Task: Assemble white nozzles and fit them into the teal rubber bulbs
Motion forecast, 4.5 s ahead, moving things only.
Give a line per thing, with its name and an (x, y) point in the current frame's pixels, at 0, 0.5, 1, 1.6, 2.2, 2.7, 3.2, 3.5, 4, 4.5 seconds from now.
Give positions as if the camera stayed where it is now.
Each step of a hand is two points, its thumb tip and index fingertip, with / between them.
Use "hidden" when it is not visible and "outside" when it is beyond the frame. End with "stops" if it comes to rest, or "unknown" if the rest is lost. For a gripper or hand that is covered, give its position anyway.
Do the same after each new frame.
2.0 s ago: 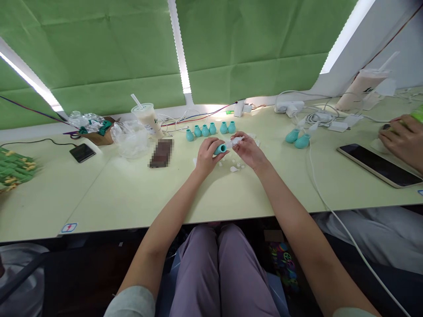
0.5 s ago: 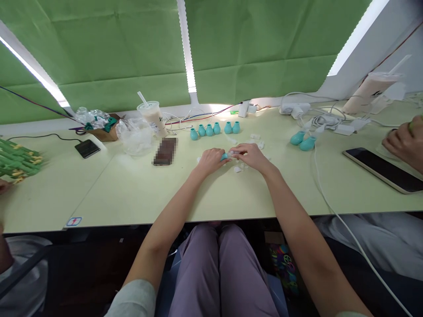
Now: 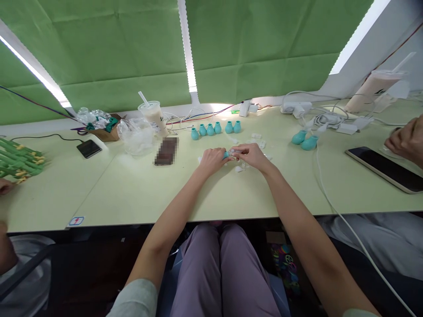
teal rubber bulb: (226, 155) (229, 157) (230, 149) (316, 142) (317, 144) (318, 146) (323, 147) (318, 152) stops
white nozzle assembly: (233, 153) (236, 154) (232, 139) (322, 131) (328, 138) (326, 137) (332, 138) stops
left hand: (233, 158)/(221, 157) (233, 160)/(223, 157) (233, 153)/(230, 135) (225, 149)/(220, 131) (224, 151)/(226, 141) (224, 152)/(228, 145) (222, 151)/(225, 144) (209, 142)/(211, 136) (216, 162)/(216, 157) (214, 162)/(212, 159)
right hand: (233, 155)/(229, 154) (232, 155)/(229, 155) (229, 149)/(230, 144) (314, 140)/(318, 139) (315, 149)/(324, 144) (314, 149)/(325, 144) (316, 150)/(337, 144) (276, 134)/(278, 128) (225, 163)/(224, 160) (236, 152)/(234, 151)

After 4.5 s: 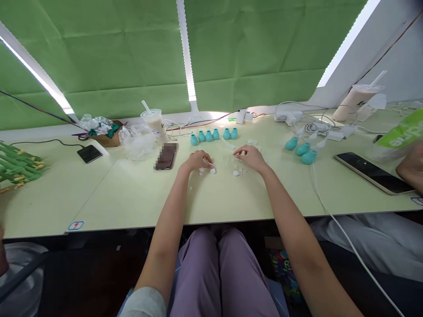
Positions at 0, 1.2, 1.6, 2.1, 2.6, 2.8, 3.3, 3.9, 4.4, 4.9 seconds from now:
white cone nozzle tip: (213, 170) (216, 148) (223, 151) (228, 151) (227, 153) (224, 151) (225, 152) (226, 152) stops
thin clear tube: hidden (223, 158) (227, 152) (231, 149) hidden hidden hidden hidden hidden hidden
left hand: (213, 167)/(211, 164) (217, 147)/(218, 148) (222, 147)/(219, 152) (228, 154)/(223, 154) (227, 155)/(221, 155) (225, 154)/(219, 153) (226, 154)/(220, 154) (226, 154)/(221, 154) stops
right hand: (234, 157)/(232, 157) (224, 160)/(224, 160) (227, 151)/(229, 152) (230, 147)/(230, 150) (229, 148)/(227, 152) (227, 150)/(225, 150) (228, 152)/(229, 151) (230, 152)/(229, 151) stops

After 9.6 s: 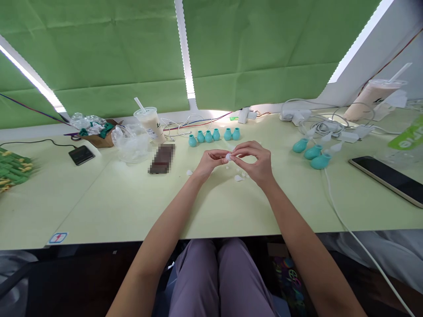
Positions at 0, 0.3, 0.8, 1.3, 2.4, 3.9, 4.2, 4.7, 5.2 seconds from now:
white cone nozzle tip: (229, 157) (227, 158) (228, 160) (229, 160) (230, 156) (208, 150) (214, 153) (211, 160) (197, 152)
left hand: (230, 160)/(231, 154) (230, 161)/(230, 155) (231, 163)/(230, 157) (231, 161)/(230, 155) (230, 159)/(228, 153) (211, 148)/(210, 148) (217, 154)/(215, 151) (212, 162)/(212, 159) (199, 152)/(198, 149)
right hand: (230, 159)/(231, 157) (230, 157)/(231, 156) (230, 159)/(231, 158) (231, 158)/(232, 158) (233, 156)/(232, 154) (239, 164)/(239, 162) (232, 166)/(230, 164) (230, 168)/(230, 170) (238, 157)/(234, 157)

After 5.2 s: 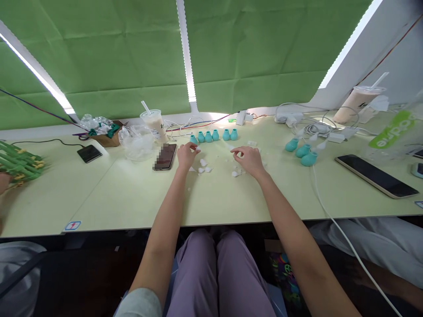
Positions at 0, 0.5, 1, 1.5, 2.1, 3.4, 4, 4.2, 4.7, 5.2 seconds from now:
white cone nozzle tip: (198, 150) (227, 152) (230, 154) (277, 159) hidden (278, 161) stops
white nozzle base: hidden hidden hidden hidden (253, 154) (229, 151) stops
left hand: (200, 151)/(199, 148) (227, 154)/(226, 155) (229, 154)/(231, 153) (231, 165)/(234, 162) (230, 161)/(232, 158) (230, 154)/(228, 151) (228, 153)/(227, 148) (228, 153)/(226, 146) (229, 152)/(228, 147) (230, 153)/(230, 145)
right hand: (235, 155)/(231, 155) (233, 153)/(226, 149) (239, 153)/(232, 147) (285, 160)/(282, 158) (255, 156)/(251, 152) (230, 150)/(230, 150) (229, 149)/(228, 148) stops

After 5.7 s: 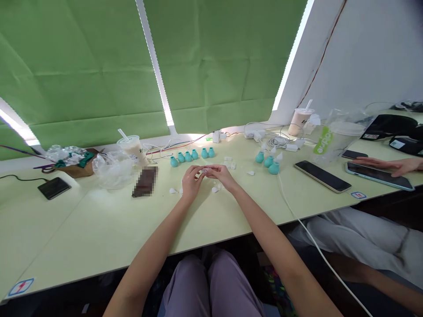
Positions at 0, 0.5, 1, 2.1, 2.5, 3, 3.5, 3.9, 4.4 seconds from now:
white cone nozzle tip: (251, 173) (251, 173) (251, 173) (251, 173) (249, 173) (246, 172) (213, 166) (210, 167) (209, 169)
left hand: (205, 172)/(206, 167) (205, 173)/(206, 170) (207, 174)/(206, 170) (207, 172)/(205, 167) (202, 169)/(197, 169) (203, 169)/(201, 167) (202, 169)/(200, 164) (205, 171)/(203, 169) (209, 173)/(209, 170)
right hand: (206, 169)/(204, 168) (205, 171)/(204, 169) (205, 173)/(205, 170) (207, 168)/(206, 166) (242, 158)/(240, 157) (252, 173)/(247, 172) (216, 164)/(217, 162) (214, 165)/(215, 164) (212, 165)/(213, 165)

